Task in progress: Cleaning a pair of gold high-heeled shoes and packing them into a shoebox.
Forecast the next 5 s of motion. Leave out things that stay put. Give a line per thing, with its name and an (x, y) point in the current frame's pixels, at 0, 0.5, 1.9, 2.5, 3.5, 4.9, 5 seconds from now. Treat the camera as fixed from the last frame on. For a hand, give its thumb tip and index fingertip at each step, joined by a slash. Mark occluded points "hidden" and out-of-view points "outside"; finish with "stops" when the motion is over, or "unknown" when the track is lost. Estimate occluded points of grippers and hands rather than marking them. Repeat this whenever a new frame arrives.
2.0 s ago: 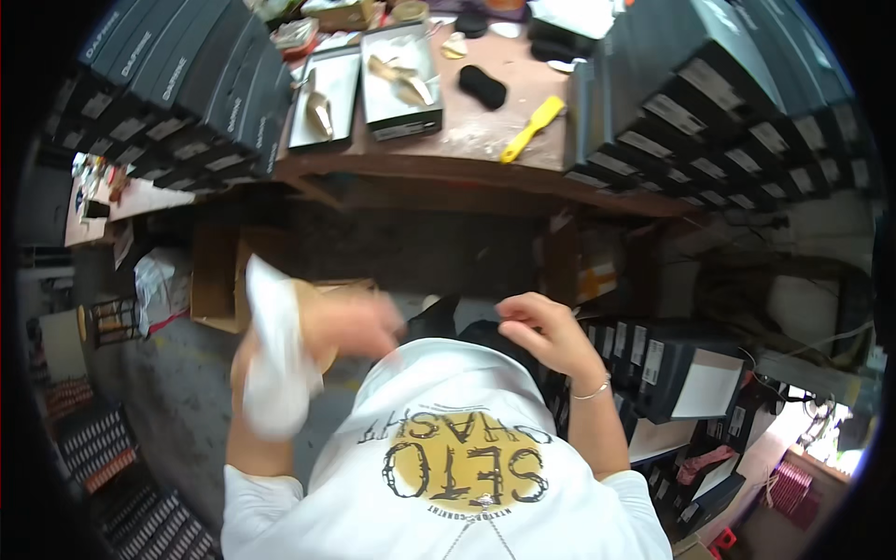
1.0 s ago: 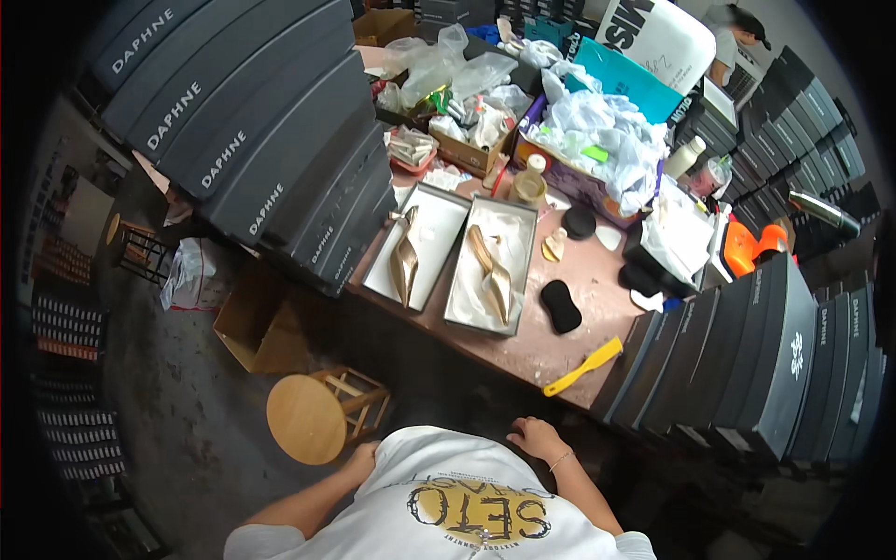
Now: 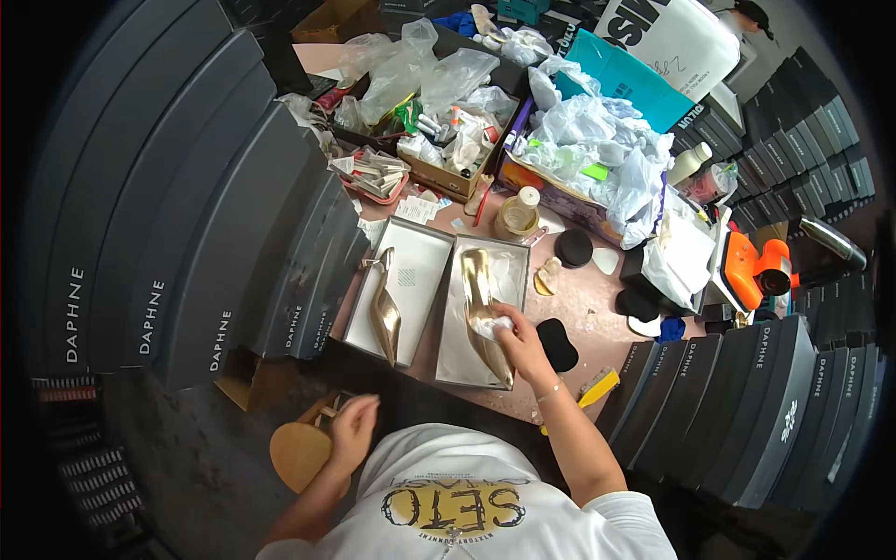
gold high-heeled shoe: (484, 319) (485, 340) (556, 345) (563, 360) (480, 327) (490, 326) (492, 314)
small yellowish cleaning cloth: (546, 277) (546, 277) (546, 277) (546, 277) (553, 278) (542, 281) (558, 230)
left hand: (371, 408)/(377, 401) (474, 337)/(489, 335) (447, 240)/(442, 213) (433, 351)/(439, 338) (480, 357)/(486, 373) (459, 312)/(497, 352) (458, 306)/(497, 348)
right hand: (495, 337)/(492, 310) (470, 396)/(486, 370) (560, 385)/(537, 371) (567, 414)/(525, 409) (551, 305)/(560, 292) (545, 295)/(547, 264) (557, 242)/(562, 212)

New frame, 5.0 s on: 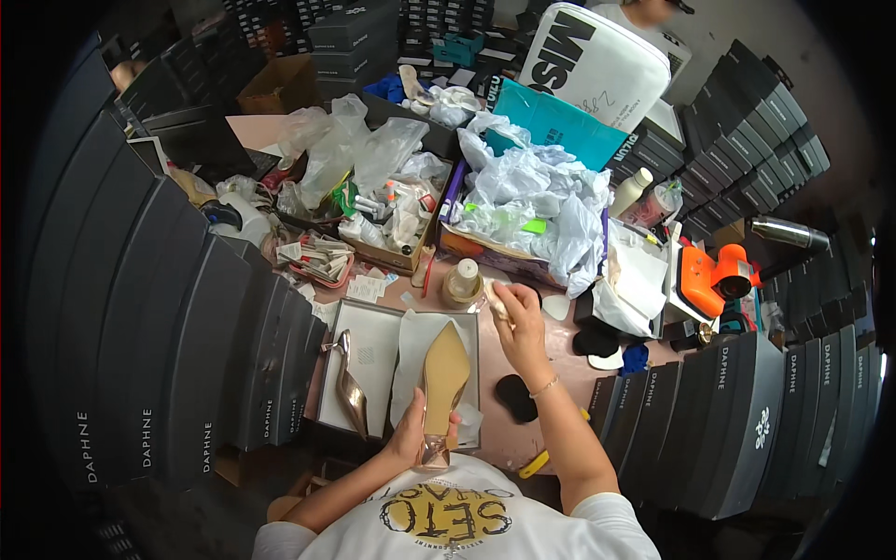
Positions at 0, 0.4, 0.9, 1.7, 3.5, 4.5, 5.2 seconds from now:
gold high-heeled shoe: (444, 389) (430, 371) (434, 389) (454, 419) (463, 415) (453, 417) (459, 371)
small yellowish cleaning cloth: (496, 300) (466, 281) (567, 310) (444, 444) (464, 435) (444, 432) (486, 393)
clear bottle with white cap: (465, 279) (458, 282) (524, 284) (464, 281) stops
left hand: (411, 387)/(454, 418) (396, 377)/(447, 403) (397, 393)/(451, 414) (418, 404)/(467, 421) (448, 470)/(456, 461) (451, 473)/(450, 464) (355, 369)/(338, 357)
right hand: (496, 312)/(496, 284) (473, 292)/(463, 267) (564, 302)/(571, 298) (459, 454)/(448, 437) (460, 442)/(452, 425) (442, 434)/(436, 426) (483, 395)/(486, 392)

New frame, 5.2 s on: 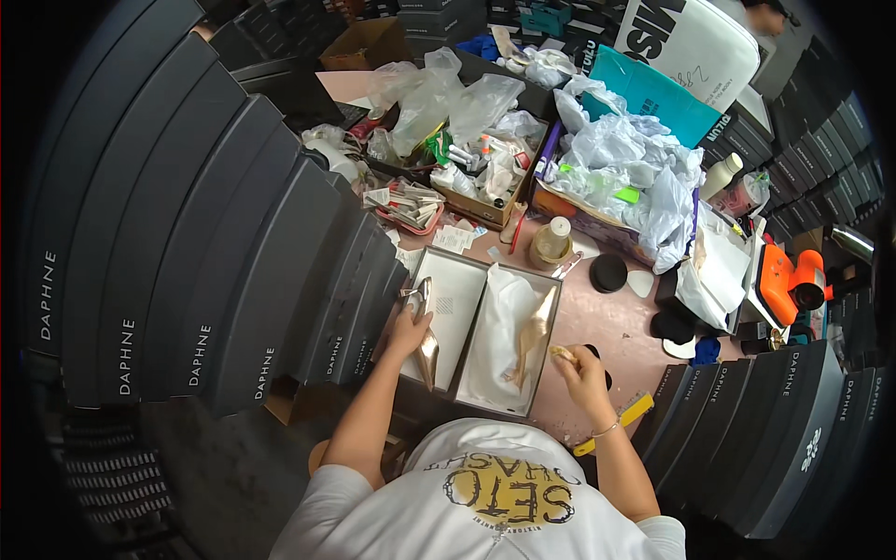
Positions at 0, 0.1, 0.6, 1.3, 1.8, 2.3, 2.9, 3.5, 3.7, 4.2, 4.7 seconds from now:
gold high-heeled shoe: (424, 336) (428, 337) (458, 340) (507, 399) (466, 415) (450, 436) (448, 454) (482, 374) (486, 386) (508, 384) (466, 349)
small yellowish cleaning cloth: (563, 354) (553, 358) (537, 366) (588, 294) (558, 392) (547, 392) (578, 401) (554, 375) (540, 392) (504, 378) (469, 401)
left hand: (431, 317)/(416, 304) (433, 317)/(419, 303) (461, 334)/(463, 334) (529, 379)/(546, 383) (514, 400)/(495, 387) (511, 424)/(491, 413) (506, 451)/(492, 436) (480, 326)/(485, 323) (475, 350)/(500, 349) (483, 347)/(514, 354) (447, 323)/(479, 327)
right hand: (558, 358)/(561, 356) (545, 365)/(547, 360) (533, 369)/(530, 366) (593, 305)/(589, 293) (563, 397)/(568, 382) (561, 400)/(555, 383) (584, 409)/(578, 398) (552, 386)/(551, 378) (540, 401)/(537, 394) (508, 413)/(499, 401) (481, 411)/(479, 398)

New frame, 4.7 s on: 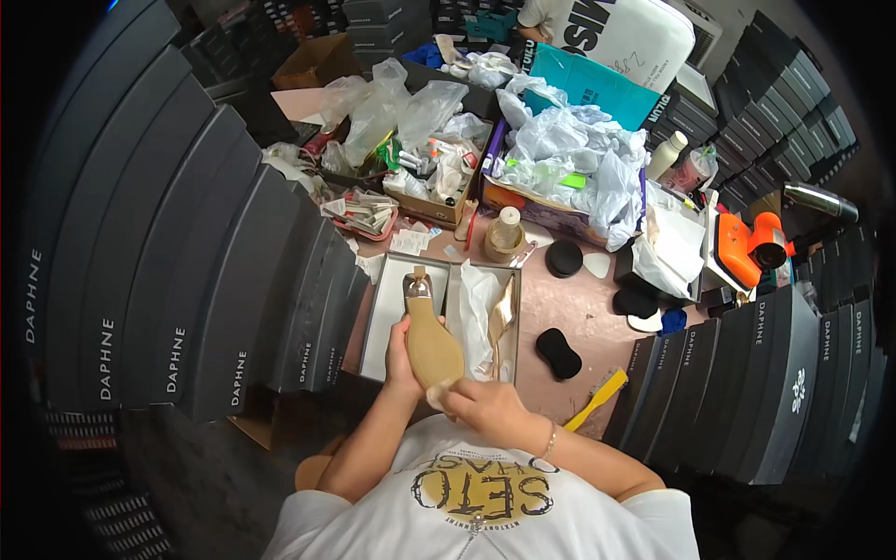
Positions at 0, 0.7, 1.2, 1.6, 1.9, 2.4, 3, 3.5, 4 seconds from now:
gold high-heeled shoe: (501, 319) (501, 319) (491, 320) (426, 329) (412, 335) (430, 332) (452, 341) (473, 355) (421, 326)
gold high-heeled shoe: (430, 342) (436, 363) (561, 362) (497, 326) (486, 326) (499, 334) (519, 355) (524, 371) (595, 357)
small yellowish cleaning cloth: (441, 395) (569, 287) stops
left hand: (409, 320)/(441, 320) (455, 383)/(478, 365) (493, 348)/(484, 332) (428, 335)/(441, 341) (410, 341)/(420, 339) (425, 340)/(432, 337) (455, 355)/(473, 364) (483, 369)/(492, 378) (425, 335)/(445, 342)
right hand: (453, 400)/(449, 387) (514, 352)/(511, 316) (553, 396)/(574, 364) (491, 360)/(509, 336) (464, 365)/(473, 343) (480, 353)/(499, 341) (544, 361)/(513, 360) (538, 387)/(524, 375) (566, 371)/(582, 348)

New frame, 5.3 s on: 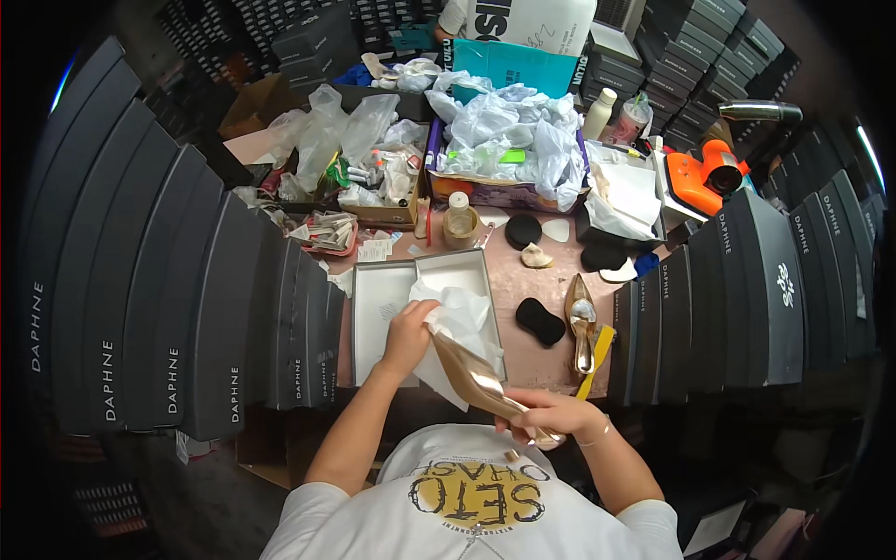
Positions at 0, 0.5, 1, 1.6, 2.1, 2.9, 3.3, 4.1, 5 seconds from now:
gold high-heeled shoe: (484, 389) (461, 368) (544, 406) (492, 409) (523, 410) (490, 308) (524, 295) (490, 316) (426, 308)
thin white shoe bag: (451, 329) (422, 365) (532, 428) (483, 425) (512, 420) (486, 313) (514, 300) (484, 321) (424, 311)
thin white shoe bag: hidden hidden (455, 365) (455, 365) (455, 365) (369, 264) (383, 295) (383, 310) (387, 366)
white paper tags: (375, 249) (375, 249) (375, 249) (375, 249) (375, 249) (375, 249) (375, 249) (375, 249) (347, 280)
left hand: (421, 322)/(436, 308) (426, 403)/(446, 397) (544, 485)/(558, 480) (469, 425)/(467, 405) (481, 429)/(485, 412) (360, 283)/(360, 270) (384, 328)/(381, 293) (390, 321)/(368, 286) (408, 400)/(400, 402)
right hand: (517, 418)/(488, 400) (473, 382)/(461, 372) (542, 412)/(530, 397) (479, 471)/(484, 439) (522, 424)/(516, 408) (491, 339)/(489, 331) (515, 323)/(518, 314) (490, 350)/(487, 344) (365, 294)/(369, 285)

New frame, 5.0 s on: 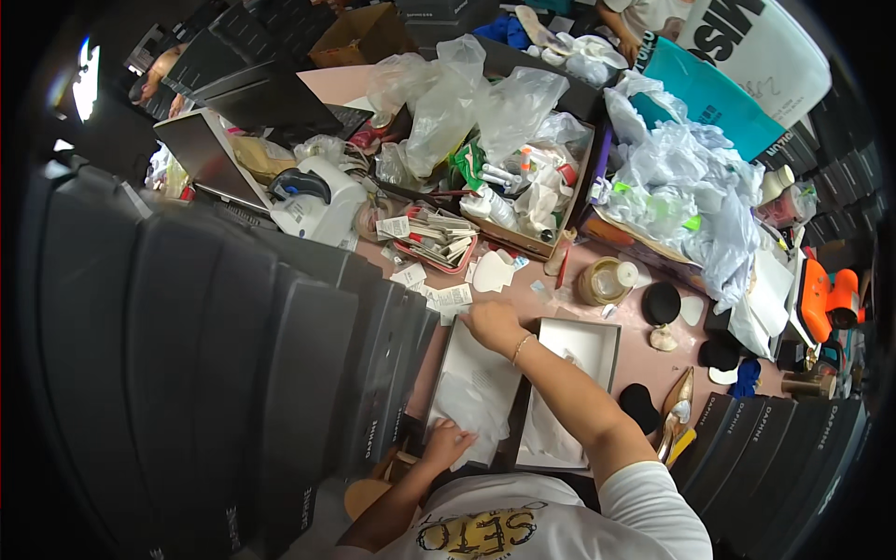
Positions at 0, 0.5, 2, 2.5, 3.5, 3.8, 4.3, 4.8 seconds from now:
thin white shoe bag: (470, 413) (472, 406) (470, 407) (472, 407) (558, 443) (583, 473) (566, 461) (562, 422)
white paper tags: (448, 298) (413, 283) (405, 287) (414, 211) (430, 236) (430, 236) hidden hidden
left hand: (477, 438)/(466, 436) (476, 438)/(464, 442) (477, 439)/(467, 442) (476, 436)/(467, 438) (494, 390)/(506, 383) (547, 441)/(546, 411) (479, 413)/(485, 388) (496, 431)/(504, 412)
right hand: (465, 318)/(472, 305) (444, 305)/(441, 295) (426, 304)/(419, 291) (426, 227)/(427, 211) (585, 424)/(581, 416) (589, 456)/(588, 448) (567, 458)/(567, 436) (652, 444)/(671, 429)

